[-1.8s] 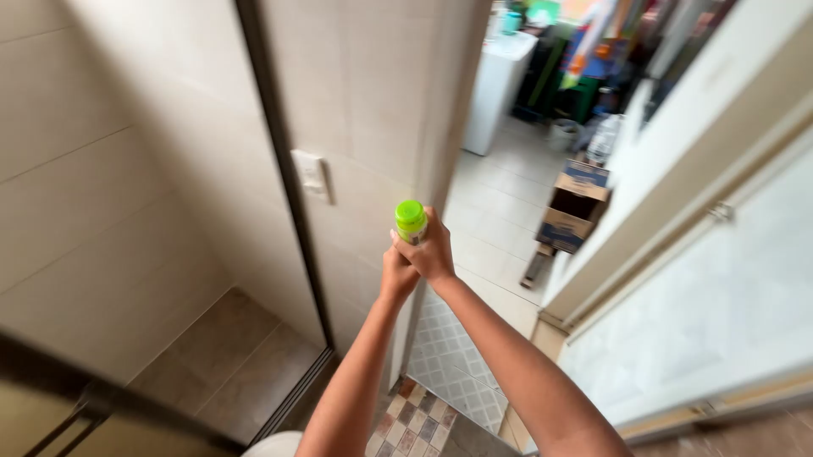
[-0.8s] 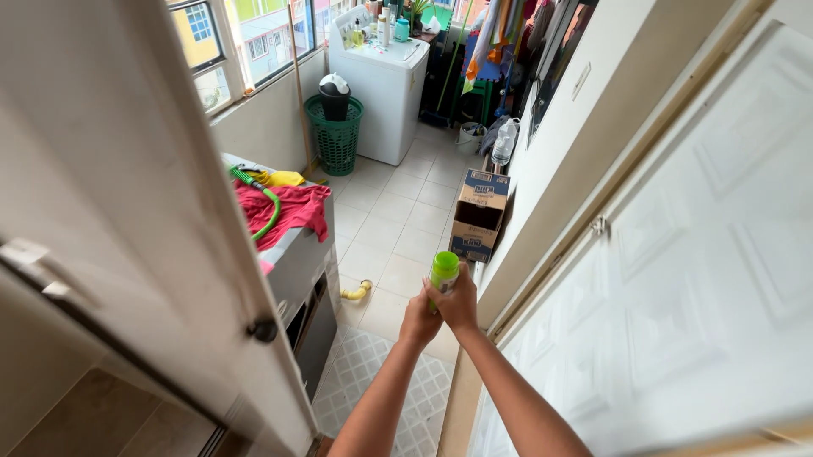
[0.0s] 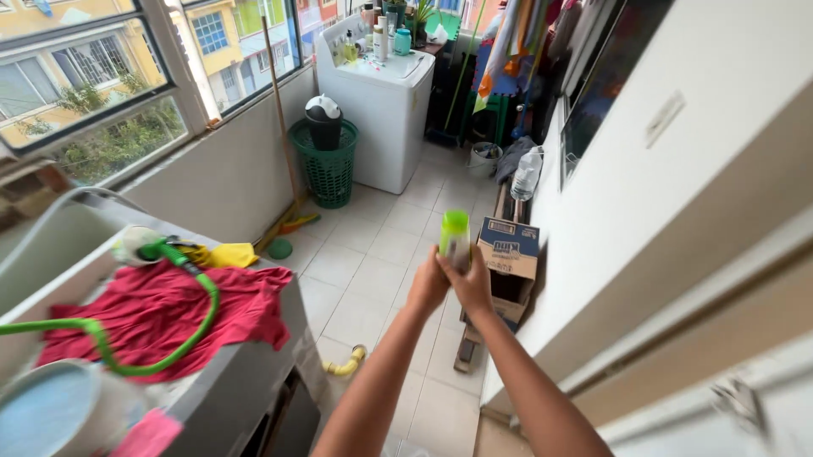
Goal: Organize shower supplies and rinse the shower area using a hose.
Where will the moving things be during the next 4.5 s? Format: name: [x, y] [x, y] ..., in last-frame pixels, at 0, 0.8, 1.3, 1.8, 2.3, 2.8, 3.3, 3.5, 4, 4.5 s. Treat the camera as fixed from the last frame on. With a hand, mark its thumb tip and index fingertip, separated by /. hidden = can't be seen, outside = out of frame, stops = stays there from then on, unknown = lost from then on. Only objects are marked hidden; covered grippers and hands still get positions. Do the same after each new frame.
lime green shampoo bottle: [455, 244] [451, 115] [448, 77] [445, 51] [443, 38] [425, 45] [407, 48] [406, 48] [414, 32] hidden
left hand: [454, 267]/[444, 248] [449, 134]/[444, 117] [449, 92]/[441, 86] [446, 66]/[439, 62] [445, 53]/[437, 51] [430, 51]/[421, 55] [414, 62]/[406, 63] [412, 60]/[405, 58] [405, 52]/[401, 50] [389, 92]/[380, 91]
right hand: [440, 258]/[456, 246] [443, 125]/[451, 122] [445, 84]/[450, 83] [442, 58]/[446, 58] [440, 44]/[446, 45] [428, 50]/[427, 53] [407, 53]/[406, 54] [406, 56]/[405, 57] [411, 47]/[408, 43] [394, 60]/[390, 53]

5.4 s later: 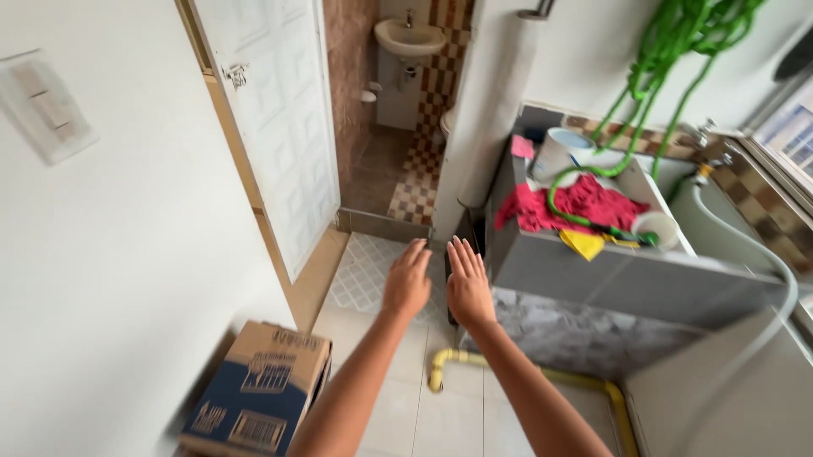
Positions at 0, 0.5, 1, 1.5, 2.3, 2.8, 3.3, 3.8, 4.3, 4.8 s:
left hand: [423, 276]/[427, 250] [382, 153]/[383, 131] [392, 104]/[393, 87] [378, 61]/[376, 48] [429, 22]/[438, 10] [476, 14]/[489, 1] [507, 31]/[525, 19] [566, 45]/[583, 33] [603, 40]/[616, 29] [646, 15]/[658, 4]
right hand: [454, 278]/[450, 244] [420, 154]/[430, 132] [412, 104]/[418, 86] [409, 68]/[416, 56] [439, 36]/[448, 26] [487, 14]/[497, 6] [514, 21]/[526, 11] [569, 33]/[582, 25] [602, 28]/[612, 18] [644, 4]/outside

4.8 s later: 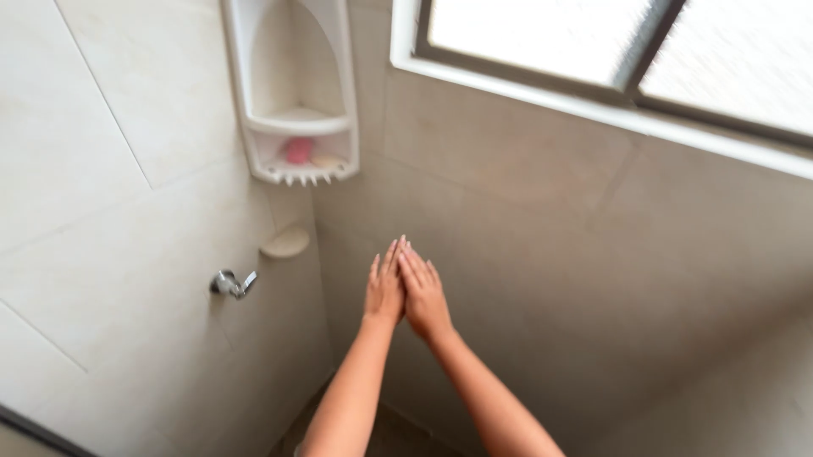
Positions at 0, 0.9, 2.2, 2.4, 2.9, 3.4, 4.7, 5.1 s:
clear bottle with red cap and lemon label: hidden outside outside outside outside [257, 73] hidden hidden
left hand: [405, 276]/[405, 245] [279, 22]/outside outside outside [292, 51]/[247, 31] [258, 178]/[200, 191] unknown
right hand: [406, 283]/[400, 255] [349, 20]/outside outside outside [282, 31]/[254, 21] [209, 159]/[158, 155] unknown

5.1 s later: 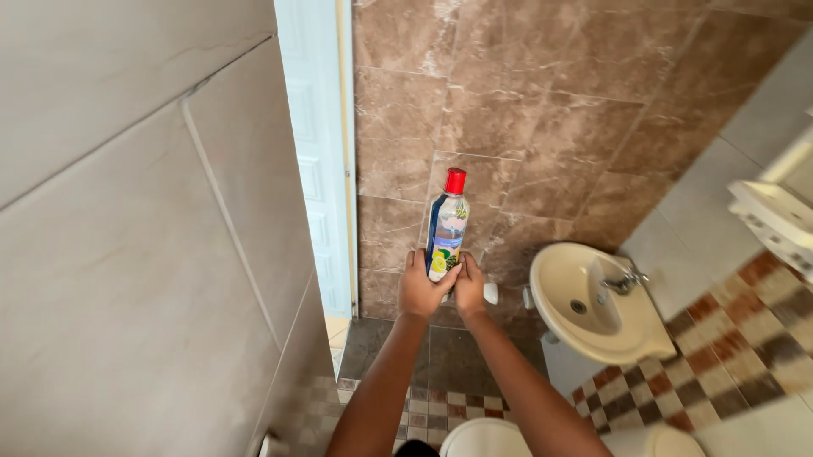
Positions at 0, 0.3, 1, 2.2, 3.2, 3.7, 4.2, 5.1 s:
clear bottle with red cap and lemon label: [446, 234] [399, 181] [322, 113] [51, 136] outside outside outside outside
left hand: [459, 268]/[429, 256] [414, 208]/[387, 208] [334, 150]/[315, 152] [75, 198]/[48, 212] outside outside outside outside
right hand: [462, 259]/[453, 255] [417, 211]/[409, 213] [331, 156]/[326, 158] [60, 219]/[55, 227] outside outside outside outside

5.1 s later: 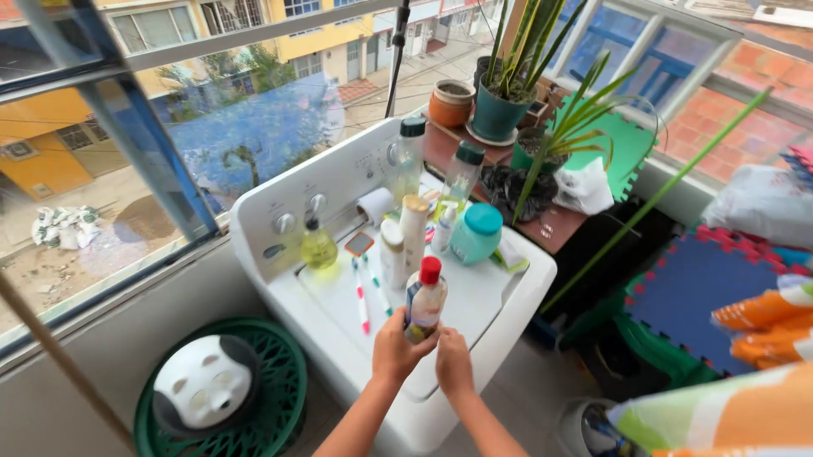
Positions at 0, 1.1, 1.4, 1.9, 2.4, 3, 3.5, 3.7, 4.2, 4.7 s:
clear bottle with red cap and lemon label: [424, 305] [414, 281] [425, 283] [424, 296] [424, 296] hidden hidden hidden hidden hidden
left hand: [438, 329]/[415, 318] [425, 307]/[406, 289] [426, 312]/[406, 285] [381, 337]/[371, 306] outside unknown
right hand: [444, 340]/[440, 332] [428, 329]/[442, 296] [429, 329]/[435, 300] [405, 373]/[415, 355] outside unknown

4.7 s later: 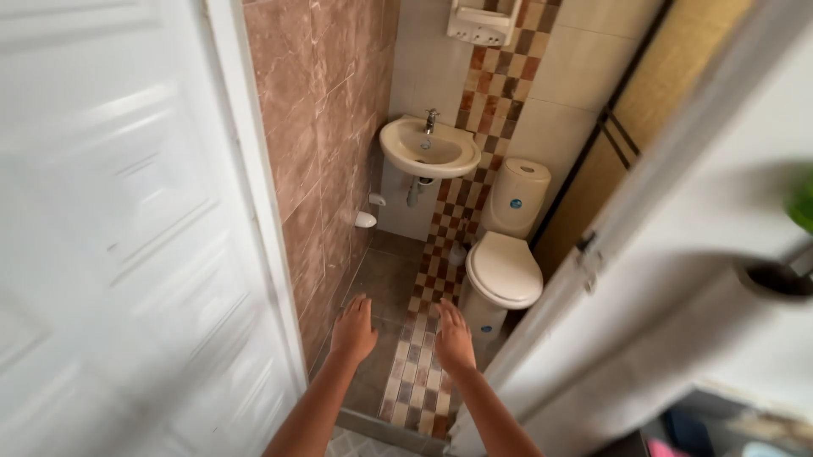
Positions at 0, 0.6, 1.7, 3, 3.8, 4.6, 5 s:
left hand: [372, 327]/[367, 299] [454, 232]/[459, 212] [573, 198]/[595, 194] outside outside/[809, 117] outside outside
right hand: [448, 328]/[440, 302] [467, 239]/[471, 216] [626, 221]/[646, 221] [801, 214]/outside outside outside outside

